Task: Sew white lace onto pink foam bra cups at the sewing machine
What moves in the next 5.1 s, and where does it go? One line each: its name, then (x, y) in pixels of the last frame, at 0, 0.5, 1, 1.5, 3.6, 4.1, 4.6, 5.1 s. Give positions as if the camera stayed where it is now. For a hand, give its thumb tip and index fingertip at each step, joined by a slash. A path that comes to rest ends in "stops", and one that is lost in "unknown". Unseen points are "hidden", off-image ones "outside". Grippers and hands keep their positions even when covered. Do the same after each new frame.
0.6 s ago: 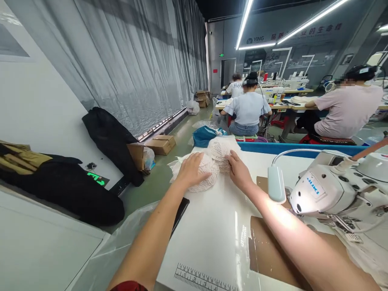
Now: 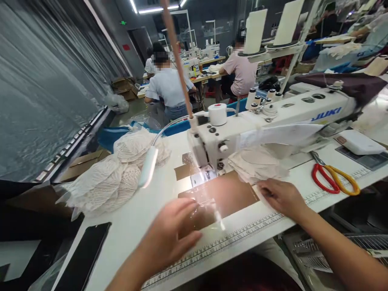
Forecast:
black thread snips: (267, 192) (272, 188) (271, 192) (270, 196) (278, 193) stops
pink foam bra cup with white lace: hidden hidden hidden hidden hidden (222, 290) (228, 264) (216, 239)
pink foam bra cup with white lace: hidden (258, 162) (268, 173) (234, 225) (129, 226) stops
left hand: (195, 237)/(202, 207) (265, 169)/(264, 154) (271, 182)/(276, 170) (225, 222)/(218, 197) outside outside/(221, 276) outside/(204, 221) (204, 251)/(210, 245)
right hand: (263, 189)/(255, 187) (281, 187)/(265, 177) (276, 187)/(269, 177) (272, 204)/(264, 195) unknown

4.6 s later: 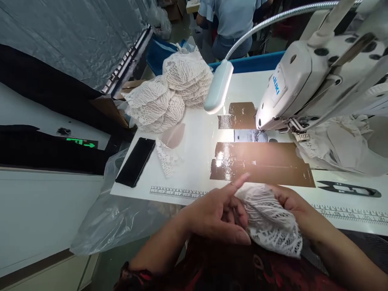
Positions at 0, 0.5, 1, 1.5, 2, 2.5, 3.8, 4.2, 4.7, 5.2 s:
pink foam bra cup with white lace: (270, 220) (257, 196) (254, 188) (263, 185) (247, 199) (250, 201) (232, 146) (235, 149) (235, 141) (234, 138)
left hand: (252, 244)/(246, 174) (247, 198)/(248, 196) (222, 172)/(244, 176) (242, 232)/(240, 225) (255, 206)/(255, 193) (257, 189)/(251, 192) (260, 159)/(251, 160) (254, 148)/(256, 145) (250, 142)/(255, 138) (248, 144)/(248, 131)
right hand: (259, 209)/(251, 201) (266, 190)/(265, 168) (276, 186)/(275, 195) (274, 186)/(277, 189) (257, 191)/(263, 199) (257, 188)/(255, 185) unknown

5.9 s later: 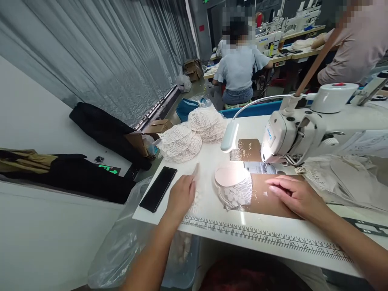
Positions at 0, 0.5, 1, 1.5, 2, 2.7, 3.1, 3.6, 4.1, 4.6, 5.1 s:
pink foam bra cup with white lace: (233, 184) (236, 185) (197, 171) stops
pink foam bra cup with white lace: (192, 184) (280, 236) (287, 216) (274, 227) (275, 242) (258, 215) (269, 236) (265, 226) (268, 223) (220, 163) (247, 177)
left hand: (192, 182)/(195, 182) (251, 203)/(249, 187) (255, 232)/(257, 193) (273, 257)/(280, 216) (266, 237)/(267, 220) (237, 195)/(250, 207) (266, 244)/(256, 198) (273, 225)/(268, 218) (273, 212)/(268, 215) (227, 161)/(226, 167) (273, 191)/(269, 193)
right hand: (274, 188)/(266, 186) (289, 216)/(279, 211) (303, 254)/(296, 248) (286, 226)/(285, 222) (281, 239)/(281, 235) (278, 218)/(272, 216) (270, 234)/(272, 237) (272, 215)/(281, 228) (273, 211)/(284, 224) (313, 198)/(308, 196) (279, 188)/(274, 193)

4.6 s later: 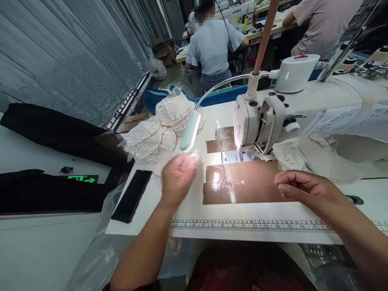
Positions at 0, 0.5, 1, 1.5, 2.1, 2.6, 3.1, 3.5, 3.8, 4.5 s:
pink foam bra cup with white lace: (193, 161) (225, 168) (225, 164) (223, 161) (228, 178) (238, 194) (239, 193) (237, 192) (236, 187) (232, 178)
left hand: (196, 159)/(196, 165) (247, 181)/(244, 183) (238, 168)/(242, 163) (236, 166)/(240, 158) (226, 190)/(240, 190) (239, 187)/(243, 175) (242, 186)/(244, 173) (240, 183)/(240, 166) (237, 179)/(240, 162) (229, 174)/(239, 162)
right hand: (280, 185)/(277, 182) (253, 177)/(249, 181) (255, 171)/(242, 165) (257, 173)/(241, 166) (256, 175)/(243, 172) (254, 176)/(242, 173) unknown

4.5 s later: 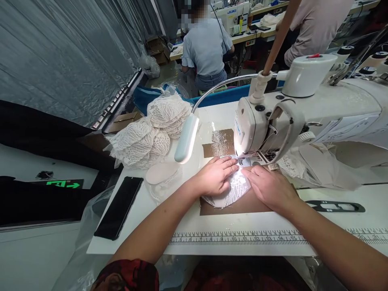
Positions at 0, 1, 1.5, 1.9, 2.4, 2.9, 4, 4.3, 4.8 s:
pink foam bra cup with white lace: (230, 185) (230, 182) (227, 184) (226, 182) (223, 180) (221, 177) (223, 171) (220, 165) (218, 162)
left hand: (228, 181)/(238, 167) (230, 183)/(237, 173) (232, 182)/(228, 187) (230, 189)/(239, 186) (231, 191)/(242, 187) (236, 192)/(244, 185) (229, 176)/(239, 165) (229, 174)/(239, 166) (228, 170)/(238, 165)
right hand: (252, 177)/(243, 173) (255, 176)/(245, 170) (254, 181)/(244, 179) (260, 192)/(247, 192) (265, 192)/(248, 191) (260, 191)/(246, 190) (257, 181)/(244, 178) (257, 178)/(242, 173) (256, 177)/(241, 168)

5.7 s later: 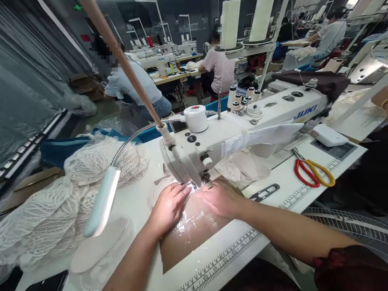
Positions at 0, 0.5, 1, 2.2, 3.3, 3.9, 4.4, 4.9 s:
pink foam bra cup with white lace: (169, 194) (174, 197) (172, 197) (191, 221) (185, 212) (181, 205) (178, 200) (174, 198)
left hand: (182, 197)/(193, 189) (184, 206)/(190, 194) (182, 207)/(188, 197) (193, 213)/(188, 218) (190, 212)/(196, 197) (192, 209)/(196, 199) (190, 203)/(193, 192) (192, 213)/(195, 202)

